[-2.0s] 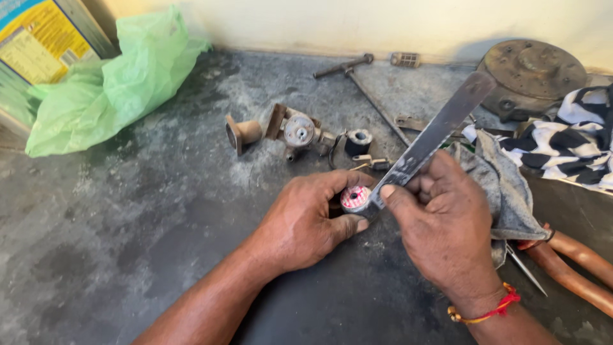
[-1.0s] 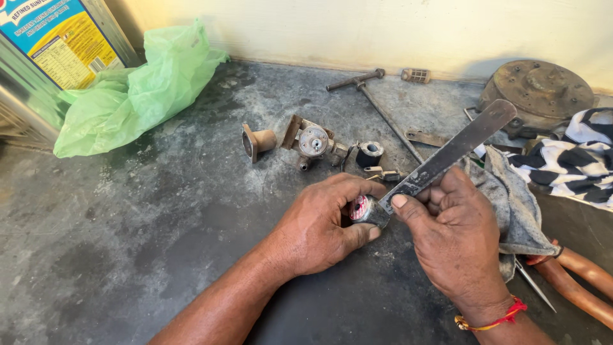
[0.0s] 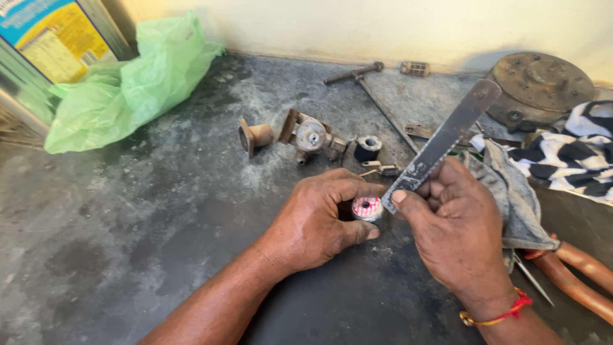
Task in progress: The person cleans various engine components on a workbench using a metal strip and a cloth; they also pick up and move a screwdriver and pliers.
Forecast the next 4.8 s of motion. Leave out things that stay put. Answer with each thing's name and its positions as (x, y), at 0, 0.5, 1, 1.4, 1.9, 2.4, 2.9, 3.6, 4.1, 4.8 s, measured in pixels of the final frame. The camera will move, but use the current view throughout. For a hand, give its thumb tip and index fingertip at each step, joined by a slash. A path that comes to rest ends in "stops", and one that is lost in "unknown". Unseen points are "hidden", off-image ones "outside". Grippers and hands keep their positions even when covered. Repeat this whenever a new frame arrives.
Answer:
flat metal hacksaw blade strip: (442, 145) (435, 146) (425, 144) (423, 147) (424, 146) (425, 147) (423, 149) (440, 151) (440, 154) (429, 153)
right hand: (395, 196)/(402, 178) (398, 201)/(401, 185) (397, 202)/(397, 186) (395, 201)/(394, 187) (396, 205)/(395, 192) (396, 206)/(394, 193) (394, 206)/(393, 191) (394, 204)/(397, 184) (393, 202)/(393, 180) (394, 205)/(394, 187)

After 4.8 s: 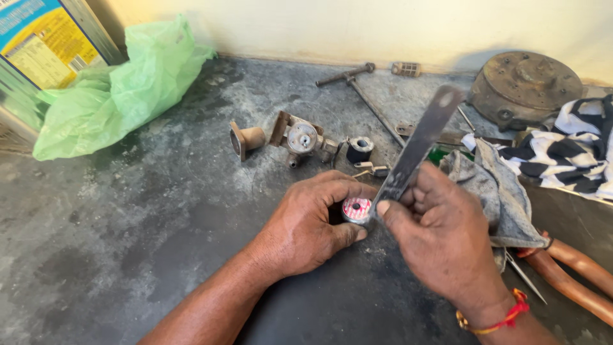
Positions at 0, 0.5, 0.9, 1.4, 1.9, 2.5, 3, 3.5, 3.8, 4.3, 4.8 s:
flat metal hacksaw blade strip: (416, 150) (408, 153) (421, 147) (425, 150) (439, 148) (437, 151) (438, 149) (436, 147) (437, 146) (431, 146) (433, 151)
left hand: (364, 236)/(376, 194) (361, 233)/(373, 194) (361, 234)/(374, 194) (359, 234)/(367, 185) (363, 230)/(372, 190) (362, 226)/(376, 185) (368, 226)/(374, 191) (372, 228)/(373, 193) (372, 226)/(368, 192) (375, 230)/(371, 195) (363, 230)/(370, 189)
right hand: (383, 203)/(382, 185) (382, 207)/(379, 192) (383, 204)/(380, 185) (385, 201)/(386, 181) (392, 193)/(396, 179) (394, 191)/(395, 178) (389, 194)/(392, 178) (386, 194)/(390, 179) (386, 197)/(392, 183) (383, 198)/(387, 185) (389, 197)/(390, 179)

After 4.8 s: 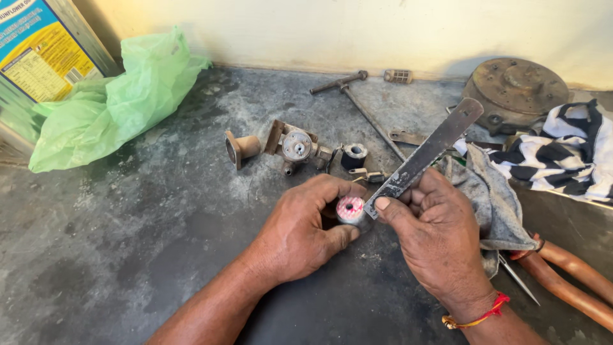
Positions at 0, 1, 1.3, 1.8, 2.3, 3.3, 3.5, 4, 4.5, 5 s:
left hand: (358, 236)/(364, 196) (358, 235)/(365, 194) (360, 238)/(369, 196) (361, 245)/(352, 202) (360, 242)/(351, 203) (359, 234)/(352, 199) (360, 233)/(353, 199) (356, 236)/(361, 194) (363, 241)/(352, 194) (364, 245)/(363, 201)

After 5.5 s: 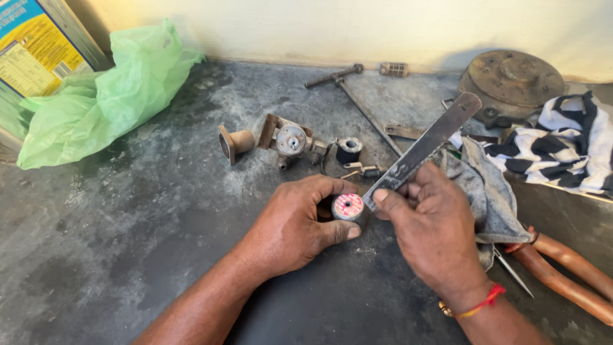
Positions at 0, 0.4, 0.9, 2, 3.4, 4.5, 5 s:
flat metal hacksaw blade strip: (422, 150) (413, 153) (403, 156) (411, 161) (410, 154) (418, 155) (416, 152)
left hand: (360, 235)/(358, 194) (361, 232)/(357, 193) (364, 230)/(352, 192) (360, 230)/(357, 188) (358, 235)/(361, 193) (354, 238)/(358, 181) (359, 238)/(354, 181)
right hand: (376, 195)/(377, 178) (373, 202)/(373, 176) (369, 203)/(369, 186) (370, 204)/(371, 190) (367, 203)/(369, 190) (373, 197)/(373, 181) (373, 198)/(372, 179)

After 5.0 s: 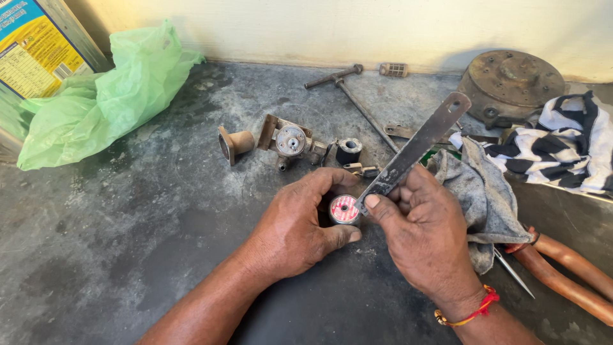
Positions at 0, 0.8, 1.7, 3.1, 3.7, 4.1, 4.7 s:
flat metal hacksaw blade strip: (413, 152) (416, 150) (406, 158) (406, 154) (408, 160) (405, 163) (409, 154)
left hand: (356, 238)/(352, 181) (352, 233)/(349, 186) (350, 235)/(350, 189) (350, 231)/(344, 199) stops

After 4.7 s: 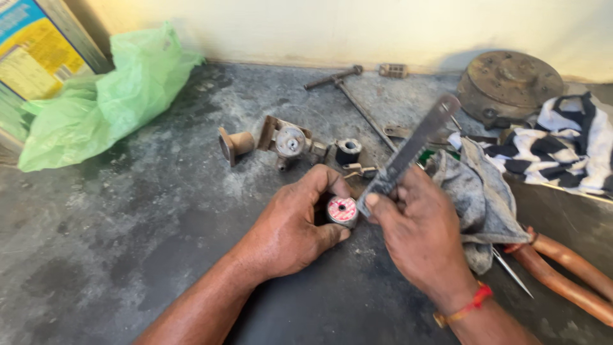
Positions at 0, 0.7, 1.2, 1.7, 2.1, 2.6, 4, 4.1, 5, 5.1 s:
left hand: (346, 235)/(341, 201) (352, 238)/(345, 195) (350, 237)/(346, 194) (349, 235)/(344, 194) (351, 240)/(347, 199) (349, 236)/(345, 199) (349, 239)/(352, 197) (347, 238)/(349, 197) (359, 237)/(345, 193) (360, 236)/(340, 196)
right hand: (368, 198)/(368, 185) (376, 195)/(375, 179) (371, 200)/(371, 188) (368, 202)/(369, 189) (369, 206)/(370, 201) (364, 199)/(365, 192) (367, 192)/(369, 183) (367, 202)/(366, 189) (369, 195)/(367, 180) (369, 202)/(366, 189)

